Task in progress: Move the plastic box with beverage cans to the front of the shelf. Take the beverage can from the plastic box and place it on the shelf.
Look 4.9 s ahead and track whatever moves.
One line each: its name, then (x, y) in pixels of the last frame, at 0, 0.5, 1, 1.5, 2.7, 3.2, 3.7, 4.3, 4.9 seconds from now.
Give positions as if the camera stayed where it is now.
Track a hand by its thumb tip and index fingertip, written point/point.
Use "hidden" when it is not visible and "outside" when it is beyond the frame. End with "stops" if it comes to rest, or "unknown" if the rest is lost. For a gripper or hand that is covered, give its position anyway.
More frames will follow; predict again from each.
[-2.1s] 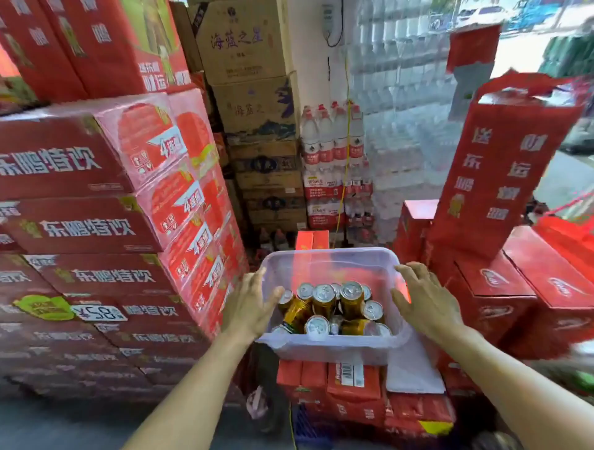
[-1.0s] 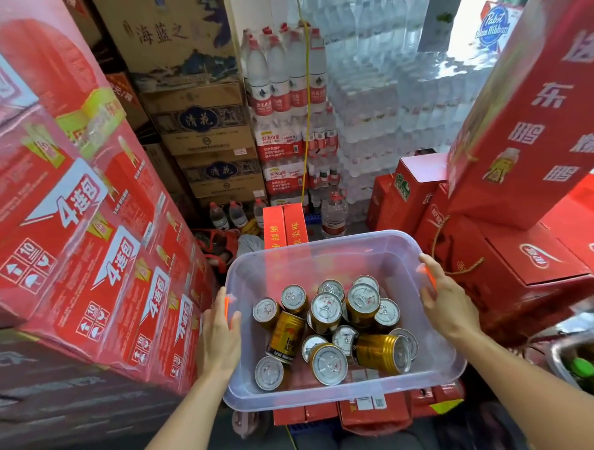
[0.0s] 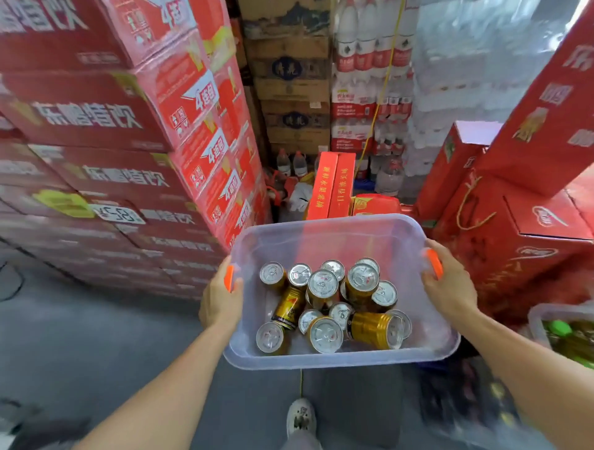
clear plastic box with orange handles: (336, 293) (344, 423) outside hidden hidden hidden hidden hidden hidden
left hand: (239, 278)/(230, 255) outside outside unknown
right hand: (426, 270)/(425, 242) (418, 341)/(395, 304) outside unknown

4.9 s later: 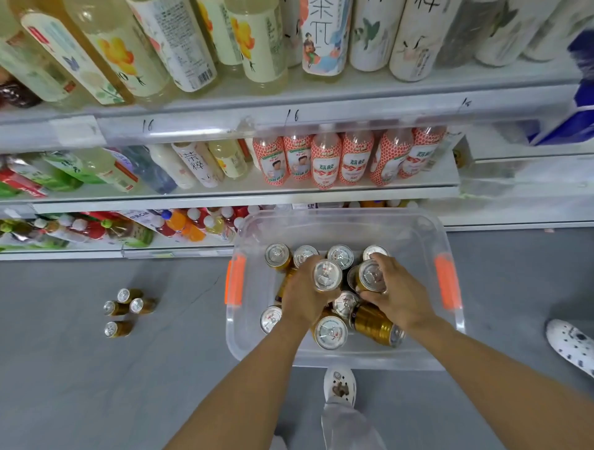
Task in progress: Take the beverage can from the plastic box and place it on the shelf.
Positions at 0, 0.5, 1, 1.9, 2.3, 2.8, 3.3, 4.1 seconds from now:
gold Red Bull can: (326, 277) (193, 296) outside outside outside outside hidden hidden
gold Red Bull can: (368, 276) (259, 304) outside hidden outside outside outside outside
left hand: (341, 293)/(324, 261) (173, 301)/(165, 285) outside unknown
right hand: (360, 293)/(370, 257) (235, 317)/(260, 262) outside unknown

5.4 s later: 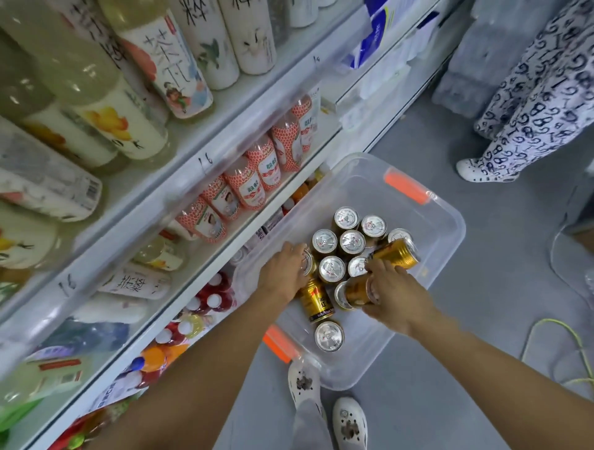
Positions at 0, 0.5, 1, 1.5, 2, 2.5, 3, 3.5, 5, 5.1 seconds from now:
gold Red Bull can: (356, 291) (313, 385) hidden hidden hidden hidden hidden hidden hidden hidden
gold Red Bull can: (305, 264) (163, 401) hidden hidden hidden hidden hidden hidden hidden hidden
gold Red Bull can: (395, 255) (395, 255) hidden hidden hidden hidden hidden hidden (384, 264) (381, 264)
left hand: (304, 275)/(304, 246) (174, 385)/(142, 338) unknown
right hand: (358, 304)/(365, 265) (307, 423)/(286, 293) unknown

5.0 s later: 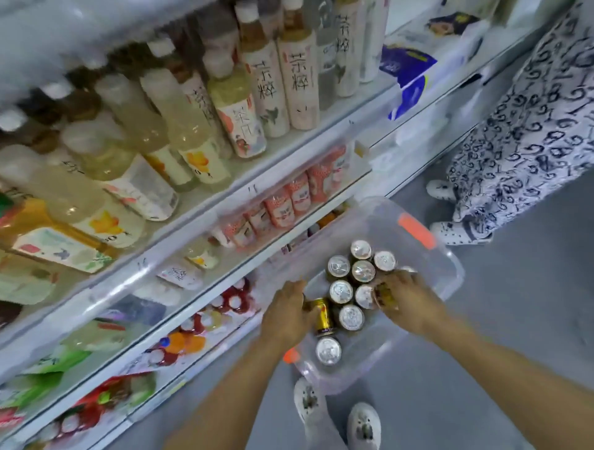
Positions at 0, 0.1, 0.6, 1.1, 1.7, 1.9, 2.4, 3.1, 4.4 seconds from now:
gold Red Bull can: (387, 294) (386, 294) (389, 294) (374, 289) (206, 243) outside outside outside outside
gold Red Bull can: hidden hidden hidden (307, 294) (87, 312) outside hidden hidden hidden
left hand: (317, 308)/(305, 278) (316, 310)/(306, 288) (295, 293)/(295, 285) (321, 303)/(291, 290) (71, 286)/(65, 258) outside unknown
right hand: (381, 302)/(381, 279) (390, 302)/(383, 275) (405, 294)/(396, 273) (373, 306)/(391, 282) (225, 297)/(140, 213) outside unknown

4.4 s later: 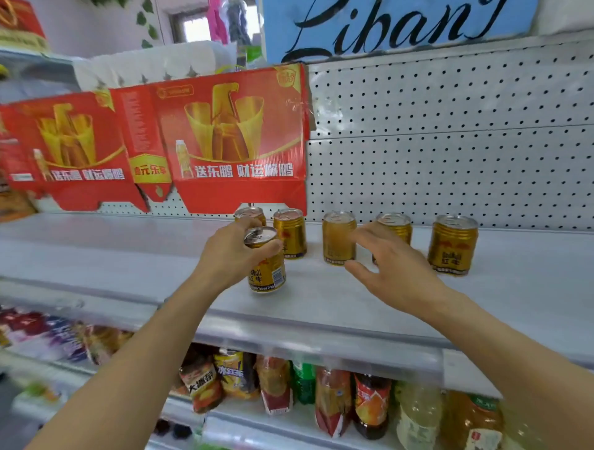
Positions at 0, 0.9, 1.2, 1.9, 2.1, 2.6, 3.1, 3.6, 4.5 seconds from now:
gold Red Bull can: (265, 261) (227, 255) stops
gold Red Bull can: outside outside outside outside outside outside outside outside (317, 376)
gold Red Bull can: hidden hidden hidden hidden hidden hidden outside outside (202, 441)
left hand: (281, 239)/(264, 223) (390, 330)/(344, 275) outside outside outside outside outside outside (213, 415)/(210, 386)
right hand: (345, 257)/(340, 233) (426, 339)/(422, 290) outside outside outside outside outside outside (306, 353)/(328, 319)

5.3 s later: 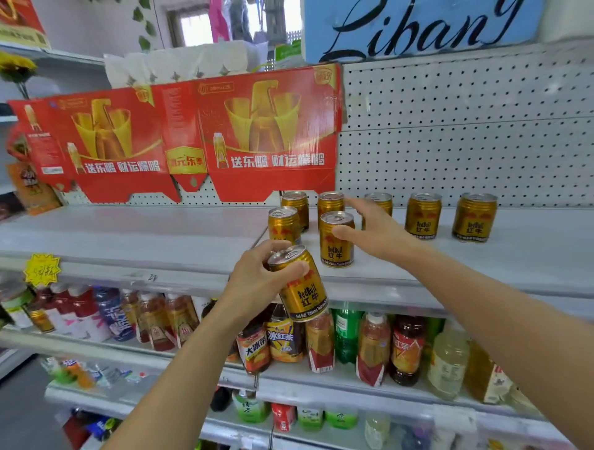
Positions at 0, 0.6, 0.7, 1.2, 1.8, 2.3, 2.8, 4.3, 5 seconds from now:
gold Red Bull can: (299, 283) (397, 236) (394, 238) (386, 236) stops
gold Red Bull can: outside outside outside outside outside outside outside outside (451, 287)
gold Red Bull can: outside outside outside outside outside outside outside outside (471, 236)
left hand: (306, 260)/(296, 242) (350, 238)/(347, 209) (346, 241)/(347, 210) (359, 246)/(352, 207) outside outside outside outside (463, 251)/(439, 256)
right hand: (332, 228)/(340, 196) (379, 245)/(401, 211) (376, 245)/(401, 214) (385, 251)/(412, 211) outside outside outside outside (490, 229)/(468, 207)

